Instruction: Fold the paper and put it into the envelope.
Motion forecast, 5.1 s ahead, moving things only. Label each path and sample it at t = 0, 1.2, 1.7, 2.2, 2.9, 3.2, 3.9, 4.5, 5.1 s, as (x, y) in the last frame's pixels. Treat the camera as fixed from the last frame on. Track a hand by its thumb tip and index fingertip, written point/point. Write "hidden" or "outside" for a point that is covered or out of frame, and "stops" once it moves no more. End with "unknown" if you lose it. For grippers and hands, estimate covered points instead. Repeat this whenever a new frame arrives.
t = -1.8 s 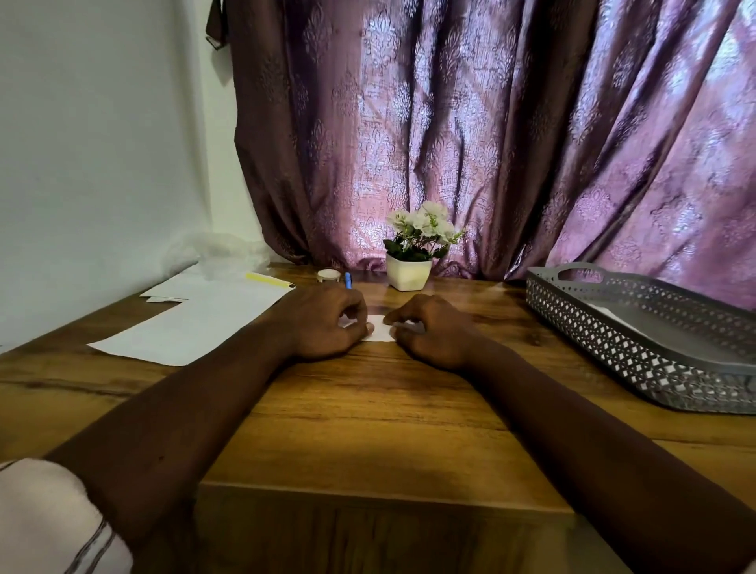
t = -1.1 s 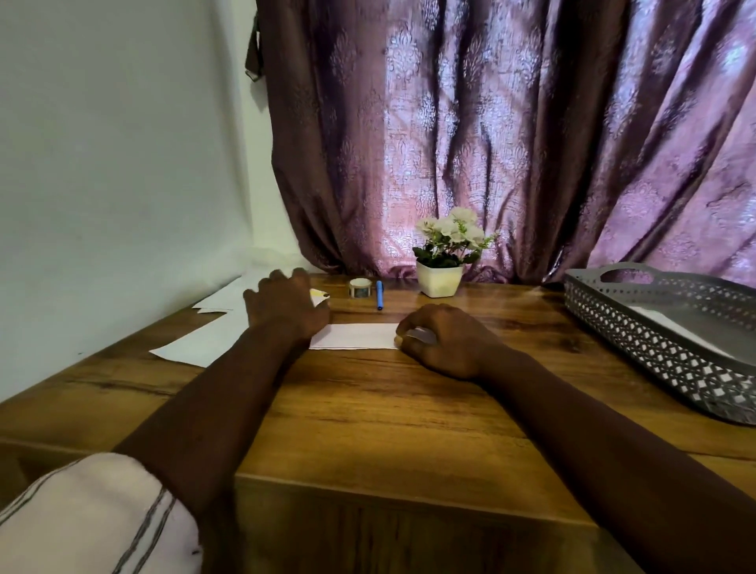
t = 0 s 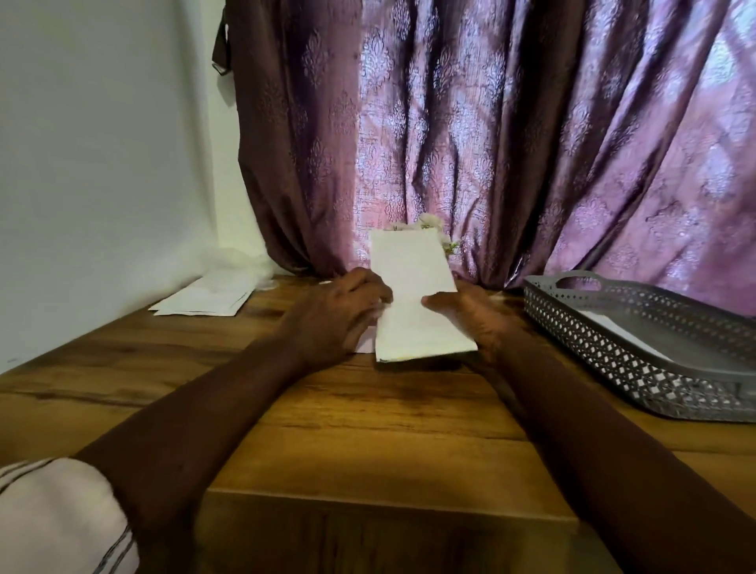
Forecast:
folded white paper: (366, 342) (312, 347) (339, 346) (337, 363) (320, 359) (325, 372) (329, 369) (318, 365) (326, 371)
white envelope with yellow flap strip: (415, 296) (434, 337) (476, 337) (475, 335) (467, 335) (466, 337) (463, 335) (463, 336) (468, 341)
left hand: (378, 312)/(388, 297) (349, 339)/(323, 323) (366, 312)/(353, 321) (347, 352)/(368, 338) (346, 333)/(359, 338) (370, 355)/(379, 346) (365, 344)/(361, 334) (358, 345)/(364, 329) (381, 319)/(373, 314)
right hand: (420, 309)/(419, 290) (385, 346)/(409, 333) (400, 340)/(404, 341) (391, 351)/(398, 343) (394, 335)/(403, 343) (390, 334)/(393, 345) (388, 341)/(390, 346) (385, 341)/(387, 347) (403, 328)/(393, 329)

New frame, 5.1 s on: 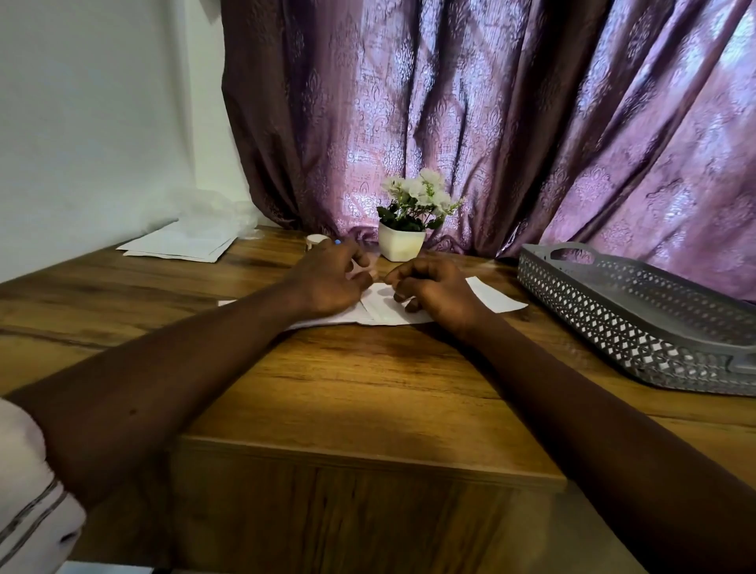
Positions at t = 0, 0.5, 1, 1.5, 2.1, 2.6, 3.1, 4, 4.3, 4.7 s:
folded white paper: (325, 318) (285, 313) (300, 303) (314, 296) (308, 295) (316, 295) (310, 297) (290, 303) hidden hidden
white envelope with yellow flap strip: (472, 298) (441, 293) (436, 292) (431, 292) (419, 293) (421, 290) (420, 292) (394, 302) (395, 302) (402, 299)
left hand: (375, 274)/(367, 269) (323, 307)/(282, 293) (316, 286)/(319, 278) (348, 280)/(330, 271) (304, 284)/(313, 260) (322, 277)/(312, 244) (333, 287)/(317, 246) (343, 280)/(326, 243) (333, 290)/(339, 245) (354, 291)/(337, 263)
right hand: (399, 286)/(388, 285) (377, 291)/(379, 282) (366, 294)/(369, 282) (354, 302)/(360, 280) (362, 297)/(370, 285) (354, 309)/(360, 282) (359, 283)/(366, 271) (352, 300)/(362, 285) (352, 293)/(357, 280) (344, 301)/(353, 282)

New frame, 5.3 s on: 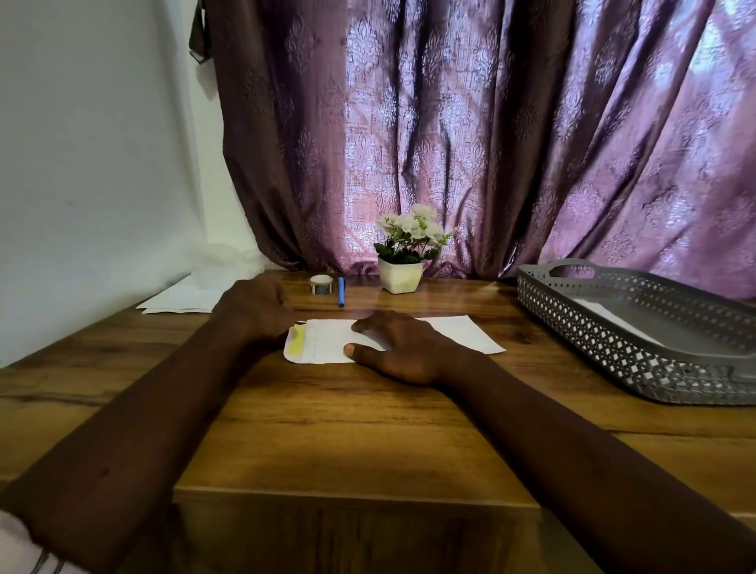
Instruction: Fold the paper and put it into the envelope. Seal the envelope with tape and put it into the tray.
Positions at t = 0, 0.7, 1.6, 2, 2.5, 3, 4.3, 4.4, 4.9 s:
white envelope with yellow flap strip: (399, 336) (404, 338) (397, 335) (368, 281) (343, 329) (365, 332) stops
small tape roll: (320, 285) (320, 285) (320, 285) (320, 285) (320, 285) (320, 285) (371, 309) (372, 309) (372, 318)
left hand: (289, 316)/(287, 311) (304, 286)/(307, 283) (335, 346)/(326, 321) (321, 274)/(314, 269) (330, 298)/(313, 319) (320, 327)/(314, 323) (372, 328)/(364, 313) (372, 326)/(363, 315) (382, 334)/(381, 257)
right hand: (346, 347)/(353, 325) (346, 346)/(353, 326) (347, 344)/(353, 321) (378, 290)/(394, 243) (359, 328)/(362, 329) (375, 325)/(382, 320) (385, 324)/(380, 294) (388, 319)/(383, 289) (396, 295)/(394, 297)

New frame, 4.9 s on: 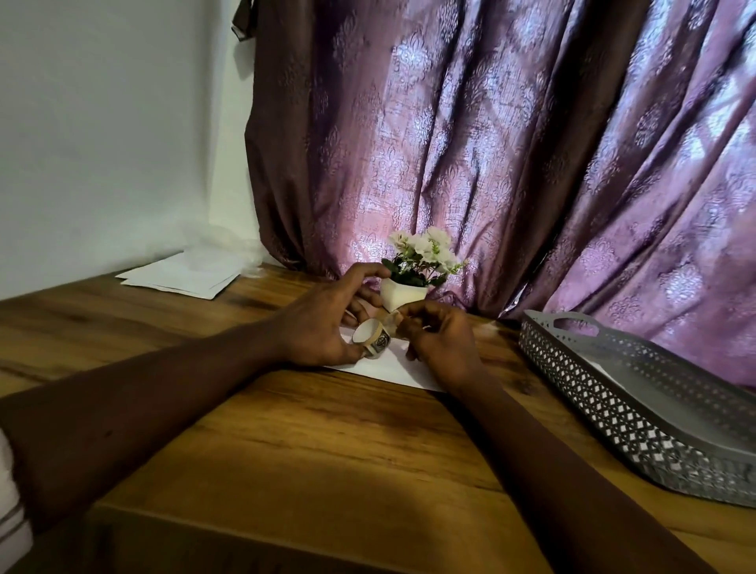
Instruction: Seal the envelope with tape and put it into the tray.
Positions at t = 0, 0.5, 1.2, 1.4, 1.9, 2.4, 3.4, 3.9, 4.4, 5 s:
white envelope with yellow flap strip: (380, 366) (380, 366) (371, 353) (365, 353) (352, 350) stops
small tape roll: (371, 337) (311, 261) (303, 287) stops
small printed piece of tape: (395, 320) (389, 331) (426, 315) (444, 328) (430, 339) (430, 346) stops
left hand: (378, 356)/(392, 274) (322, 265)/(317, 254) (412, 358)/(405, 344) (413, 360)/(404, 351) (405, 355)/(402, 350) (406, 356)/(403, 350) (405, 357)/(402, 352) (406, 357)/(403, 351) stops
right hand: (399, 317)/(396, 318) (397, 325)/(394, 330) (428, 322)/(426, 320) (441, 340)/(445, 341) (434, 348)/(439, 351) (422, 348)/(435, 352) (420, 352)/(434, 353) (420, 353)/(424, 351) (431, 350)/(419, 344) (435, 356)/(438, 350)

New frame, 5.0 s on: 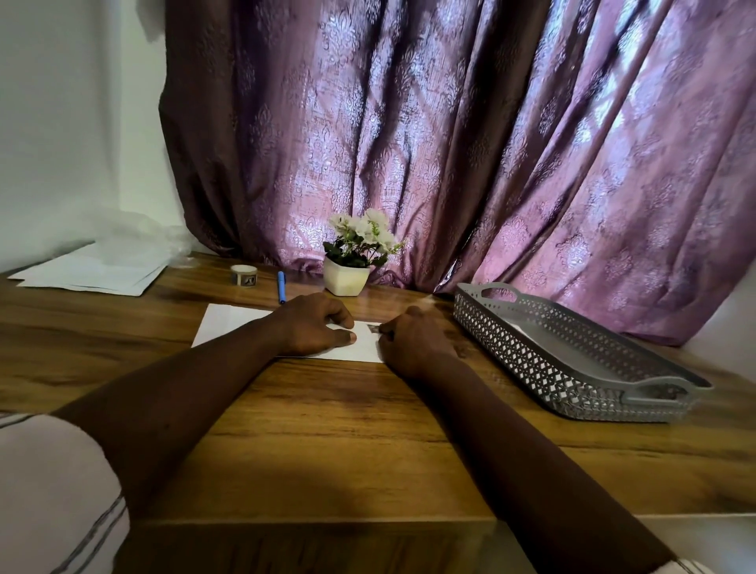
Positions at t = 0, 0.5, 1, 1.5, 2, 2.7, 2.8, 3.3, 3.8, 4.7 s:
white envelope with yellow flap strip: (301, 334) (301, 335) (306, 346) (313, 343) (413, 295) (555, 335) (549, 336) (542, 344) stops
small tape roll: (243, 276) (243, 276) (243, 276) (243, 276) (243, 276) (243, 276) (243, 276) (243, 276) (243, 276) (339, 282)
blue pen: (281, 286) (281, 286) (281, 286) (281, 286) (281, 286) (281, 286) (281, 286) (281, 286) (281, 286) (395, 282)
left hand: (355, 338)/(353, 326) (358, 330)/(349, 319) (359, 332)/(334, 318) (345, 317)/(339, 308) (447, 346)/(453, 292) (440, 380)/(415, 366) (439, 381)/(412, 366) (383, 335)/(358, 328) (272, 294)/(239, 269) (352, 295)/(341, 273)
right hand: (383, 332)/(385, 326) (395, 328)/(389, 325) (371, 323)/(377, 307) (393, 316)/(381, 307) (480, 299)/(488, 296) (607, 357)/(611, 336) (594, 374)/(607, 344) (433, 334)/(430, 324) (260, 287)/(291, 279) (423, 310)/(425, 327)

